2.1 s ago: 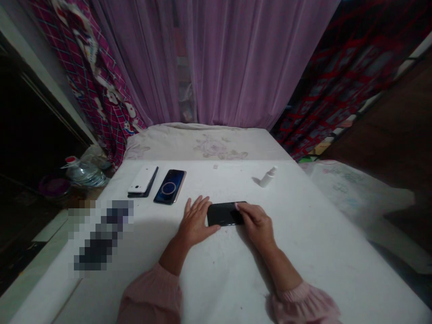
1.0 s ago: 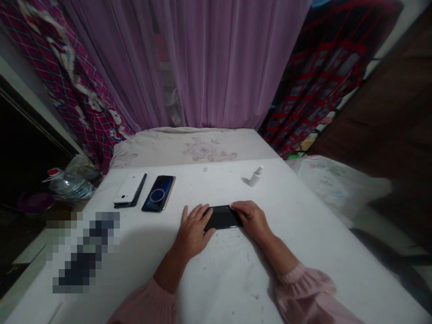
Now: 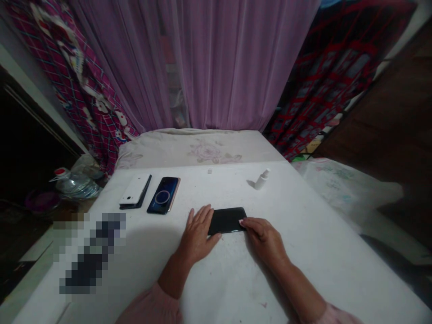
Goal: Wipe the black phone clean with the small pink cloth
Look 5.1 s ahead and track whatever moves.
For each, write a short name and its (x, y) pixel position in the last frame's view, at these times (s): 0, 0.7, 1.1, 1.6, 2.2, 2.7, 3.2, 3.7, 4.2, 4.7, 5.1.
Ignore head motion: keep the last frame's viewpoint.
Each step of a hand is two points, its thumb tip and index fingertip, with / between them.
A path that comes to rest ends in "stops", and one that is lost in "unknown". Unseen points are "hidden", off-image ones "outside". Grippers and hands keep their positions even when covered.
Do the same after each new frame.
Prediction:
small pink cloth: (242, 222) (240, 215) (239, 205) (224, 209) (221, 209) (228, 227) (223, 228) (247, 207) (220, 206) (230, 203) (225, 221)
right hand: (250, 226)/(241, 223) (246, 218)/(238, 217) (245, 206)/(239, 206) (228, 208)/(221, 209) (224, 208)/(219, 209) (233, 228)/(230, 233) (227, 230)/(223, 234) (249, 209)/(245, 207) (224, 206)/(219, 207) (234, 204)/(228, 205) (232, 223)/(222, 223)

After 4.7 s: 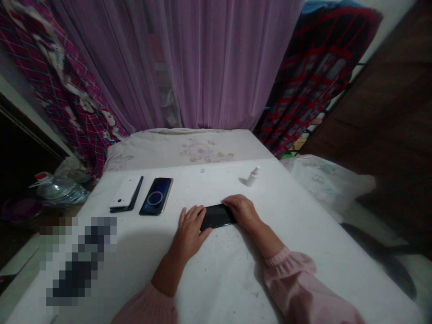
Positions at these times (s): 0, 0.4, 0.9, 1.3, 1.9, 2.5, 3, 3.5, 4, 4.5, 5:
black phone: (218, 216) (218, 215) (219, 215) (219, 216) (209, 213) (216, 216) (216, 216) (217, 216) (214, 220) (217, 217) (217, 216)
small pink cloth: (223, 202) (218, 219) (217, 218) (230, 203) (228, 208) (229, 204) (226, 199) (224, 197) (214, 203) (226, 198) (236, 211)
right hand: (227, 202)/(221, 203) (225, 221)/(216, 221) (223, 219)/(215, 219) (234, 204)/(228, 202) (234, 212)/(226, 209) (233, 206)/(226, 205) (229, 202)/(223, 200) (227, 198)/(221, 198) (218, 203)/(213, 206) (229, 198)/(224, 198) (240, 213)/(233, 211)

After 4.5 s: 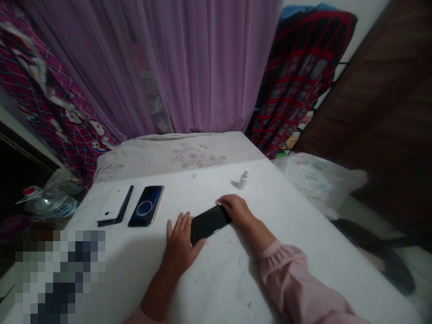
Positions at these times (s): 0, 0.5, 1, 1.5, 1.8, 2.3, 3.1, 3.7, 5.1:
black phone: (210, 223) (209, 222) (209, 223) (209, 223) (209, 223) (209, 221) (213, 218) (207, 218) (203, 208)
small pink cloth: (219, 202) (228, 216) (219, 222) (213, 220) (209, 208) (217, 201) (229, 202) (232, 210) (215, 198)
left hand: (200, 237)/(194, 217) (201, 236)/(194, 217) (201, 236)/(194, 216) (201, 236)/(195, 216) (201, 237)/(195, 216) (200, 234)/(195, 214) (200, 232)/(197, 213) (199, 231)/(192, 212) (194, 216)/(196, 218)
right hand: (221, 203)/(217, 203) (233, 218)/(226, 216) (223, 223)/(219, 224) (217, 221)/(210, 220) (212, 210)/(207, 211) (224, 201)/(218, 200) (231, 204)/(227, 201) (235, 211)/(231, 208) (221, 200)/(215, 198)

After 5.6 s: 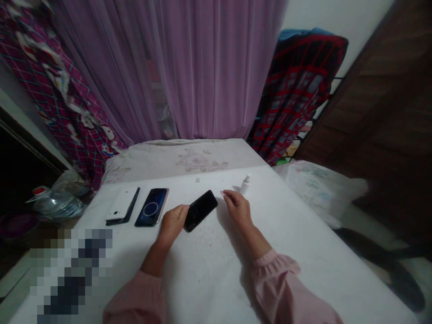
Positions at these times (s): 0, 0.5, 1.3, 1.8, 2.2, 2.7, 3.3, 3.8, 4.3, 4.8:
black phone: (200, 211) (213, 229) (216, 229) (213, 230) (214, 229) (212, 229) (205, 232) (206, 232) (210, 230) (209, 229)
small pink cloth: (223, 193) (227, 210) (221, 218) (224, 226) (225, 228) (218, 214) (200, 221) (199, 221) (224, 219) (203, 240)
left hand: (187, 207)/(189, 215) (207, 230)/(204, 215) (211, 240)/(210, 221) (211, 239)/(211, 220) (210, 240)/(210, 218) (205, 241)/(202, 217) (197, 242)/(195, 222) (197, 240)/(191, 218) (197, 241)/(194, 221) (199, 240)/(195, 221)
right hand: (225, 195)/(221, 193) (230, 210)/(226, 210) (227, 218)/(219, 219) (230, 227)/(221, 227) (232, 231)/(222, 229) (223, 215)/(216, 214) (205, 221)/(199, 221) (202, 220)/(196, 221) (229, 218)/(223, 219) (207, 239)/(201, 243)

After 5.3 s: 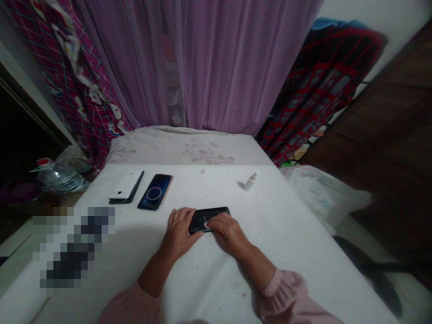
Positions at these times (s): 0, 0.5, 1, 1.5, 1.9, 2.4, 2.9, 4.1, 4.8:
small pink cloth: (207, 224) (209, 222) (211, 221) (217, 224) (231, 219) (224, 221) (219, 215) (206, 209) (211, 200)
left hand: (198, 229)/(197, 211) (198, 229)/(197, 210) (198, 229)/(197, 210) (199, 228)/(197, 211) (198, 228)/(197, 211) (190, 209)/(191, 196) (208, 236)/(209, 212) (202, 230)/(203, 211) (203, 230)/(203, 209)
right hand: (211, 226)/(205, 226) (214, 225)/(207, 225) (216, 222)/(209, 222) (220, 226)/(214, 225) (235, 223)/(229, 222) (229, 222)/(221, 222) (224, 217)/(217, 216) (210, 210)/(205, 208) (212, 201)/(208, 202)

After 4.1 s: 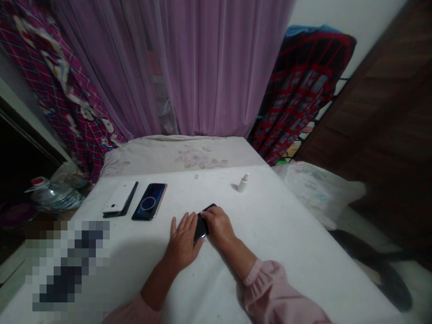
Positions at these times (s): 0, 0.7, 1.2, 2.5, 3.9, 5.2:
small pink cloth: (201, 214) (206, 205) (222, 213) (210, 206) (208, 209) (214, 213)
left hand: (198, 237)/(198, 217) (200, 236)/(198, 215) (200, 236)/(198, 215) (201, 238)/(199, 216) (189, 232)/(188, 214) (189, 232)/(188, 214)
right hand: (205, 216)/(201, 214) (207, 206)/(204, 208) (225, 214)/(220, 213) (212, 208)/(208, 208) (211, 209)/(207, 211) (217, 212)/(212, 213)

